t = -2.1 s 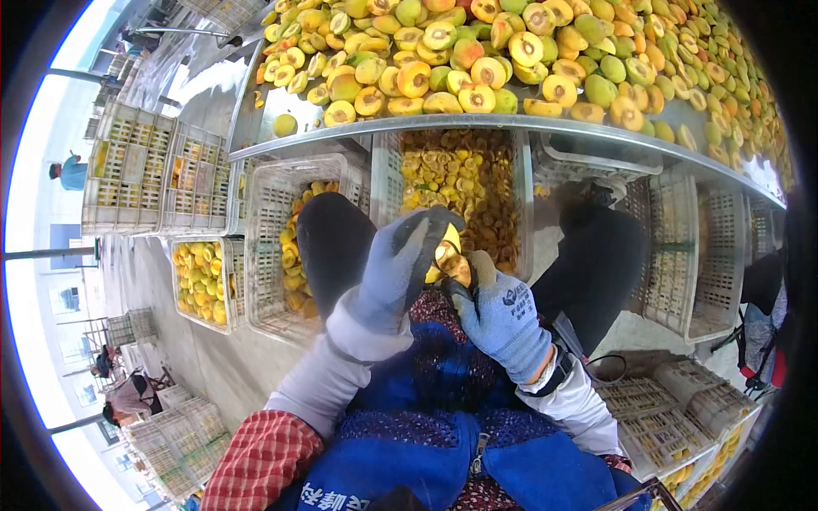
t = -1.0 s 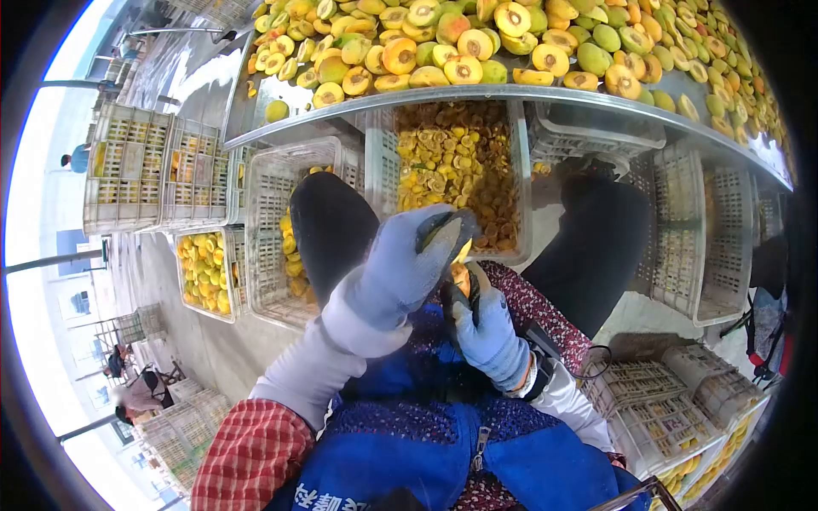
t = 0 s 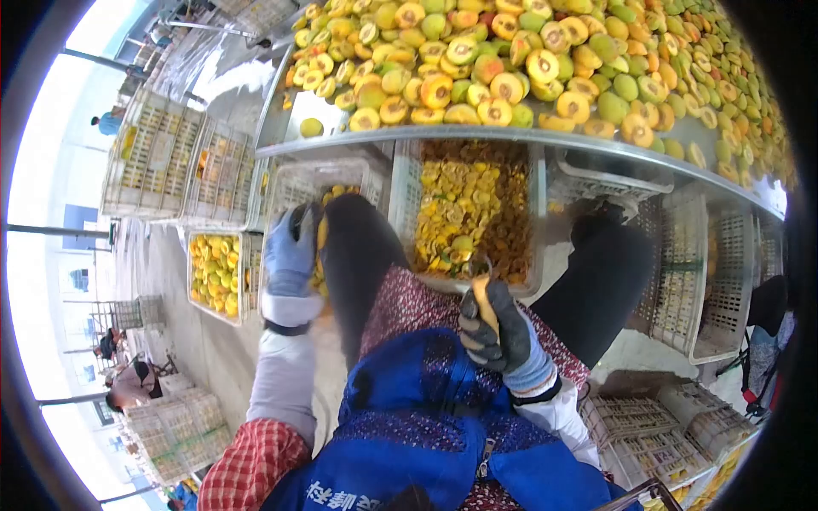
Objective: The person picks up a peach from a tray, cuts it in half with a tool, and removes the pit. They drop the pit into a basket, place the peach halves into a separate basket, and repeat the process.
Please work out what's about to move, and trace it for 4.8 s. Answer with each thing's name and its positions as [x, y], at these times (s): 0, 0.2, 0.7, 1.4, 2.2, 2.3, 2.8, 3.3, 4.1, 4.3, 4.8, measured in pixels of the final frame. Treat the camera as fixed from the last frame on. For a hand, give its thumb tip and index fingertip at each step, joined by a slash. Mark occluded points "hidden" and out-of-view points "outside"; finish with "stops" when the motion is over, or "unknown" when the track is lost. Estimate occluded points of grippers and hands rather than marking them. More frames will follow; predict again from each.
wooden-handled pitting tool: [483, 296] [478, 293] [510, 254] [494, 250] [491, 286] [490, 286] [492, 293] [526, 281] [505, 249] [514, 241] [508, 252]
yellow-green peach half: [461, 115] [461, 115] [467, 114] [483, 228] [489, 248] [487, 249] [500, 255] [476, 256] hidden hidden hidden
orange peach half: [435, 91] [435, 91] [435, 91] [435, 91] [435, 91] [435, 91] [435, 91] [435, 91] [437, 85] [439, 89] [496, 215]
left hand: [319, 220]/[309, 211] [340, 178]/[333, 170] [474, 119]/[457, 100] [470, 208]/[485, 203] [497, 241]/[498, 230] [497, 245]/[492, 234] [508, 245]/[516, 238] [460, 220]/[489, 234] [451, 106]/[433, 66] [450, 102]/[436, 66] [495, 248]/[494, 172]
right hand: [499, 280]/[472, 308] [494, 273]/[468, 300] [521, 239]/[496, 260] [491, 270]/[505, 257] [478, 307]/[483, 278] [478, 304]/[478, 285] [505, 284]/[485, 313] [532, 269]/[506, 296] [517, 239]/[494, 263] [524, 234]/[503, 255] [513, 224]/[495, 223]

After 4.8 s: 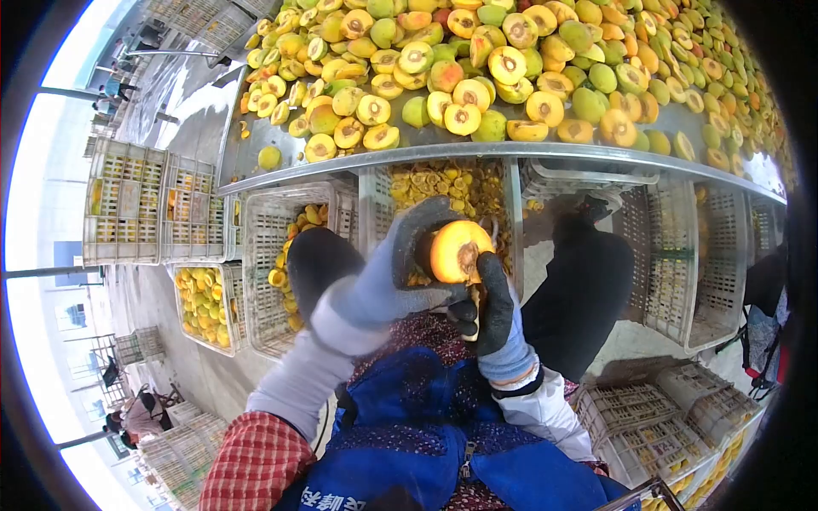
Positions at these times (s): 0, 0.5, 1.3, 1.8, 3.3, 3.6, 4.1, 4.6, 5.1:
wooden-handled pitting tool: [474, 294] [444, 316] [462, 326] [459, 323] [533, 248] [485, 271] [458, 308] [466, 321] [448, 332]
orange peach half: [460, 252] [423, 301] [450, 308] [447, 305] hidden hidden hidden hidden hidden
orange-yellow peach half: [470, 96] [470, 96] [470, 96] [470, 96] [463, 123] [466, 248] [447, 282] [458, 298] [450, 298]
left hand: [456, 298]/[450, 215] [403, 279]/[426, 258] [453, 296]/[456, 273] [450, 288]/[454, 271] [473, 130]/[460, 105] [453, 219]/[457, 217] [438, 272]/[451, 258] [469, 288]/[479, 280] [440, 269]/[463, 278]
right hand: [477, 264]/[459, 261] [445, 342]/[454, 312] [452, 352]/[465, 315] [449, 348]/[462, 313] [541, 246]/[518, 257] [481, 293]/[497, 258] [449, 333]/[468, 295] [455, 348]/[466, 321] [465, 318]/[440, 349]

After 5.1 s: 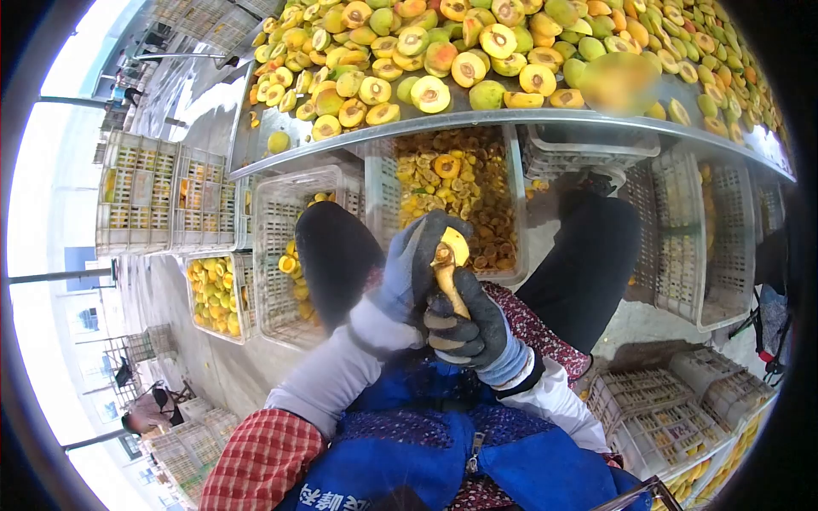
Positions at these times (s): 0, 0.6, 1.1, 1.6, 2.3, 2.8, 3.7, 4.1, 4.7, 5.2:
wooden-handled pitting tool: [447, 282] [456, 270] [483, 243] [502, 218] [454, 284] [463, 285] [466, 294] [453, 305] [452, 280] [475, 260]
orange-yellow peach half: [449, 249] [280, 240] hidden hidden hidden hidden hidden hidden hidden hidden
pale yellow peach half: [431, 95] [431, 95] [442, 90] [462, 220] [441, 257] [448, 255] [464, 255] [452, 264] [336, 251] hidden
left hand: [436, 217]/[460, 229] [279, 232]/[277, 225] [447, 102]/[438, 76] [465, 196]/[475, 182] [437, 242]/[451, 229] [440, 251]/[451, 227] [467, 244]/[483, 234] [456, 257]/[473, 245] [303, 233]/[325, 218] [267, 207]/[252, 198]
right hand: [464, 269]/[439, 299] [470, 252]/[446, 281] [493, 230]/[470, 251] [484, 228]/[486, 217] [448, 308]/[462, 267] [457, 310]/[470, 262] [482, 278]/[459, 315] [469, 291]/[449, 323] [468, 267]/[443, 292] [483, 246]/[465, 273]

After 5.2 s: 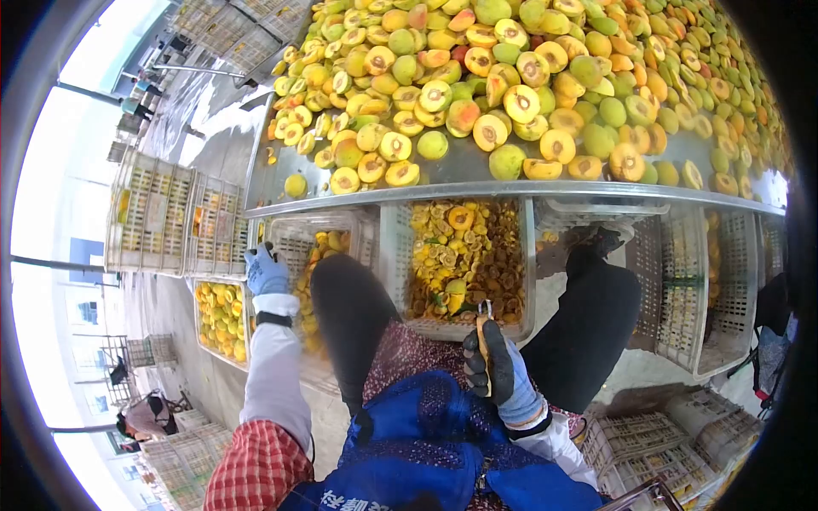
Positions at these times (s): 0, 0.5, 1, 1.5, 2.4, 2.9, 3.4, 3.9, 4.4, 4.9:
wooden-handled pitting tool: [483, 332] [500, 300] [510, 292] [465, 343] [473, 364] [477, 378] [478, 355] [473, 351] [493, 307] [457, 337]
yellow-green peach half: [403, 174] [432, 162] [480, 300] [449, 322] [467, 336] [481, 344] [418, 317] hidden hidden hidden
yellow peach half: [344, 181] [344, 181] [344, 181] [344, 181] [344, 181] [344, 181] [344, 181] [344, 181] [396, 197] [447, 318]
left hand: [283, 254]/[268, 243] [448, 181]/[428, 151] [480, 336]/[482, 268] [433, 339]/[453, 293] [462, 332]/[472, 313] [479, 341]/[495, 319] [392, 292]/[410, 294] [348, 204]/[330, 196] [401, 195]/[387, 182] [427, 299]/[448, 291]
right hand: [492, 320]/[473, 342] [511, 292]/[487, 309] [507, 305]/[488, 298] [462, 364]/[474, 339] [463, 383]/[478, 350] [485, 367]/[470, 396] [495, 348]/[469, 371] [485, 337]/[461, 364] [494, 308]/[475, 321] [455, 357]/[468, 334]

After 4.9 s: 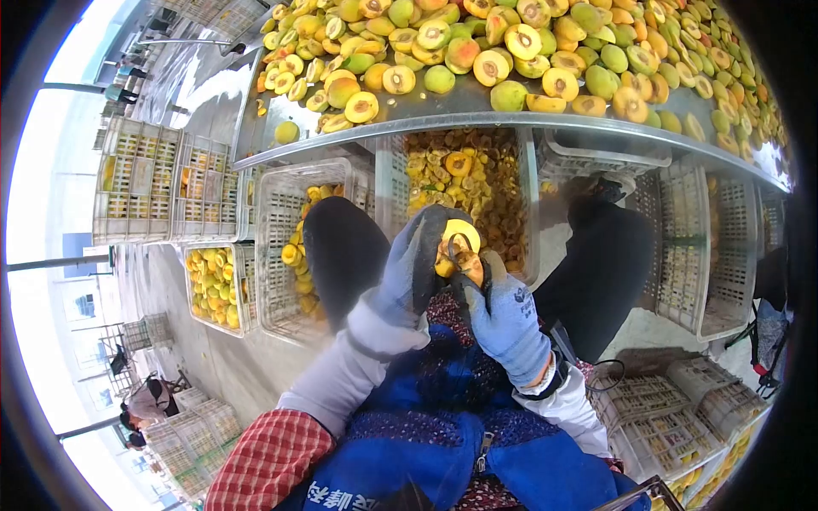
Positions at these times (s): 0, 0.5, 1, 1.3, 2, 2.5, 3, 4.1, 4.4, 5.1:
wooden-handled pitting tool: [469, 266] [479, 288] [491, 294] [490, 296] [495, 293] [490, 295] [520, 295] [491, 255] [515, 217] [475, 274]
yellow peach half: [456, 245] [468, 258] [484, 263] [489, 264] [491, 261] [493, 269] [466, 245] hidden hidden hidden
yellow peach half: [362, 107] [362, 107] [362, 107] [362, 107] [362, 107] [362, 107] [362, 107] [358, 98] [431, 140] [457, 252]
left hand: [434, 221]/[457, 215] [456, 244]/[474, 228] [468, 263]/[481, 235] [486, 257]/[499, 244] [486, 258]/[496, 235] [496, 259]/[504, 250] [472, 242]/[478, 227] [382, 107]/[354, 82] [433, 163]/[436, 109] [429, 231]/[454, 215]
right hand: [467, 289]/[481, 262] [472, 311]/[486, 276] [481, 318]/[499, 278] [474, 319]/[490, 281] [483, 311]/[497, 278] [486, 305]/[468, 304] [529, 281]/[501, 311] [489, 254]/[475, 270] [504, 225]/[492, 237] [477, 297]/[485, 267]

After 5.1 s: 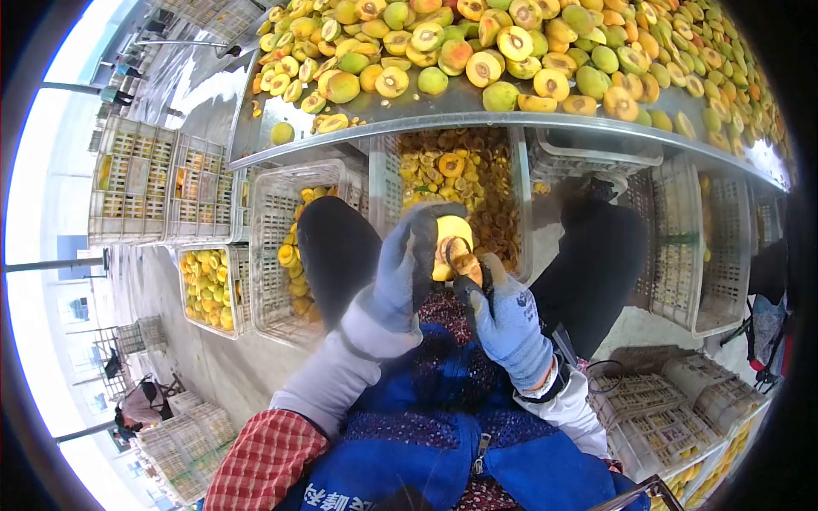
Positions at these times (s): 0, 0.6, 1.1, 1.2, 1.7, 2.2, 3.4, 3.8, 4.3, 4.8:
wooden-handled pitting tool: [468, 268] [473, 298] [536, 268] [518, 274] [482, 287] [478, 286] [474, 310] [467, 304] [484, 290] [460, 283]
yellow peach half: [450, 245] [464, 272] [494, 272] [471, 282] [473, 268] [473, 260] [488, 272] [471, 272] [413, 266] hidden
left hand: [423, 224]/[447, 210] [466, 261]/[474, 246] [481, 260]/[487, 234] [474, 249]/[491, 244] [454, 249]/[466, 231] [461, 250]/[470, 232] [484, 248]/[498, 243] [471, 244]/[482, 246] [404, 232]/[427, 236] [286, 196]/[277, 192]
right hand: [470, 291]/[478, 261] [465, 323]/[477, 284] [502, 290]/[515, 252] [491, 294]/[504, 257] [481, 313]/[495, 280] [473, 309]/[486, 279] [487, 295]/[463, 328] [482, 291]/[464, 325] [500, 280]/[475, 314] [470, 274]/[443, 297]

